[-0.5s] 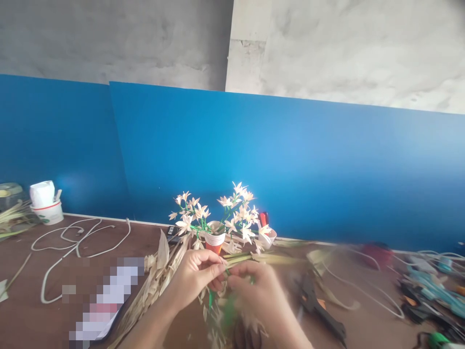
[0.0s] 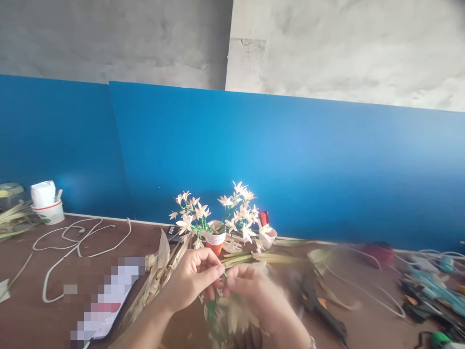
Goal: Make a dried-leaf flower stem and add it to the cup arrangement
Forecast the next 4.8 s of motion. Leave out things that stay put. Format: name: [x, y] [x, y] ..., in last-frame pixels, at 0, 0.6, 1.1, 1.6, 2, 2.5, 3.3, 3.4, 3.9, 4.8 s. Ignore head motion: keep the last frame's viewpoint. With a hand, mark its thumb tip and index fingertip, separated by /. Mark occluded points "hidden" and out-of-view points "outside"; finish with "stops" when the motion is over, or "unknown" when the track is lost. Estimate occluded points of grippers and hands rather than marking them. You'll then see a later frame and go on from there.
left hand: [227, 267]/[220, 275] [227, 257]/[222, 269] [231, 259]/[227, 268] [228, 261]/[225, 267] [230, 270]/[226, 281] [229, 259]/[224, 271] [227, 266]/[228, 265] [229, 269]/[228, 272] [230, 266]/[222, 274] [226, 270]/[226, 278]
right hand: [223, 280]/[224, 288] [233, 266]/[228, 268] [234, 261]/[229, 273] [230, 268]/[227, 275] [227, 278]/[229, 295] [232, 267]/[228, 275] [229, 275]/[230, 281] [226, 280]/[228, 284] [223, 278]/[225, 279] [223, 283]/[223, 293]

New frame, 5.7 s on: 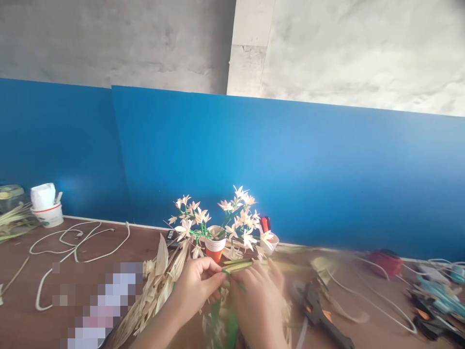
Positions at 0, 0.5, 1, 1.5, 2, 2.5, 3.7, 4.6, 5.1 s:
left hand: [230, 274]/[224, 278] [230, 281]/[225, 284] [229, 274]/[225, 285] [228, 272]/[225, 279] [227, 272]/[228, 273] [227, 279]/[222, 288] [231, 270]/[224, 282] [227, 281]/[219, 291] [229, 272]/[221, 283]
right hand: [237, 274]/[232, 289] [225, 294]/[227, 302] [229, 290]/[226, 290] [238, 273]/[230, 284] [229, 279]/[228, 287] [227, 295]/[230, 302] [238, 273]/[230, 285] [221, 298]/[226, 304] [228, 288]/[224, 281]

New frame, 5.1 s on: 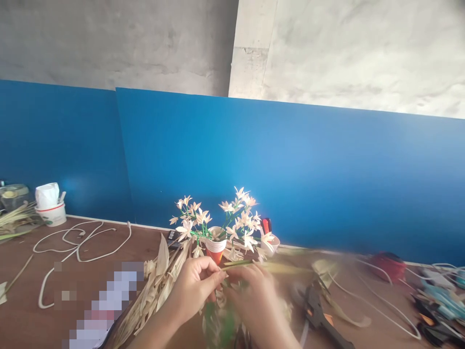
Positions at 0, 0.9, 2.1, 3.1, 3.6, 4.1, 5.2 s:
dried-leaf flower stem with green wrapping: [222, 310] [227, 312] [224, 310] [222, 309] [211, 309] [224, 310] [224, 314]
left hand: [229, 272]/[221, 284] [228, 283]/[225, 289] [230, 275]/[227, 274] [211, 273]/[204, 281] [202, 274]/[196, 278] [212, 273]/[206, 277] [226, 279]/[219, 287]
right hand: [229, 289]/[224, 281] [224, 296]/[229, 301] [232, 277]/[228, 288] [227, 268]/[220, 272] unknown

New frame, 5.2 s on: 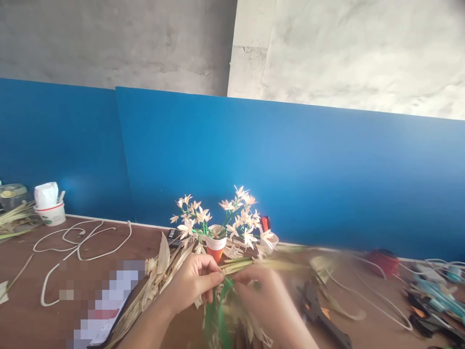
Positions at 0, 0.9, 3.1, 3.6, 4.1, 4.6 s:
green leaf strip: [224, 312] [228, 324] hidden [223, 325] [230, 327] [227, 323]
left hand: [227, 275]/[220, 283] [224, 263]/[218, 276] [218, 287]/[215, 289] [223, 274]/[222, 282] [224, 285]/[218, 289] [224, 262]/[220, 273]
right hand: [241, 286]/[230, 284] [229, 270]/[224, 277] [217, 298]/[218, 314] [226, 280]/[221, 285] [220, 294]/[223, 301] [228, 275]/[224, 275]

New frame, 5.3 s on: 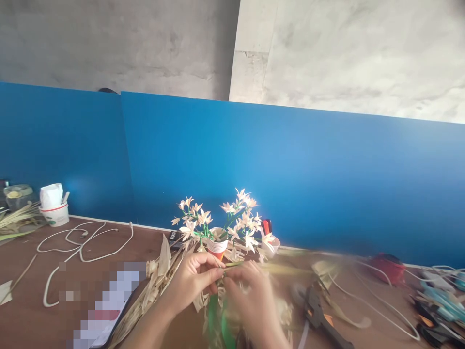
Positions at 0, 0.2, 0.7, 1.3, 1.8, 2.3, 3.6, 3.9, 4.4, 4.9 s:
left hand: [227, 269]/[225, 272] [227, 278]/[222, 283] [227, 277]/[223, 283] [222, 274]/[224, 273] [223, 284]/[219, 292] [225, 271]/[225, 278] [226, 275]/[224, 278] [223, 284]/[220, 290] [223, 281]/[218, 287] [228, 269]/[221, 276]
right hand: [228, 279]/[225, 287] [225, 291]/[227, 297] [230, 289]/[226, 290] [229, 280]/[225, 286] [220, 296]/[222, 297] [233, 282]/[229, 283] [231, 275]/[224, 285] [219, 293]/[224, 297] [217, 291]/[222, 293] [230, 275]/[225, 284]

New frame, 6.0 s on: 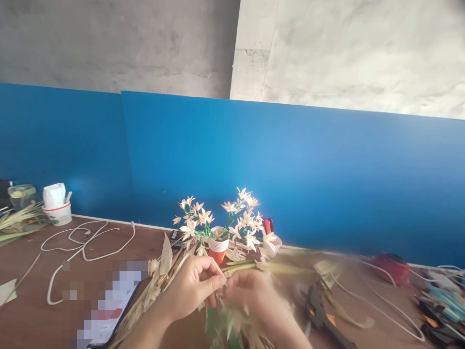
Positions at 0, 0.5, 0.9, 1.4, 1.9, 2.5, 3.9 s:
dried-leaf flower stem with green wrapping: [225, 314] [224, 309] [223, 308] [229, 312] [224, 305] [222, 307] [214, 303]
green leaf strip: [232, 332] [232, 332] [231, 330] [232, 332] [231, 331] [229, 332] [195, 324]
left hand: [226, 277]/[222, 287] [230, 268]/[226, 273] [229, 270]/[225, 275] [231, 278]/[225, 286] [229, 265]/[223, 275] [229, 270]/[226, 273] [205, 263]/[201, 270]
right hand: [223, 290]/[225, 291] [233, 272]/[230, 285] [234, 269]/[230, 283] [226, 291]/[231, 296] [234, 274]/[229, 277] [234, 269]/[229, 280] unknown

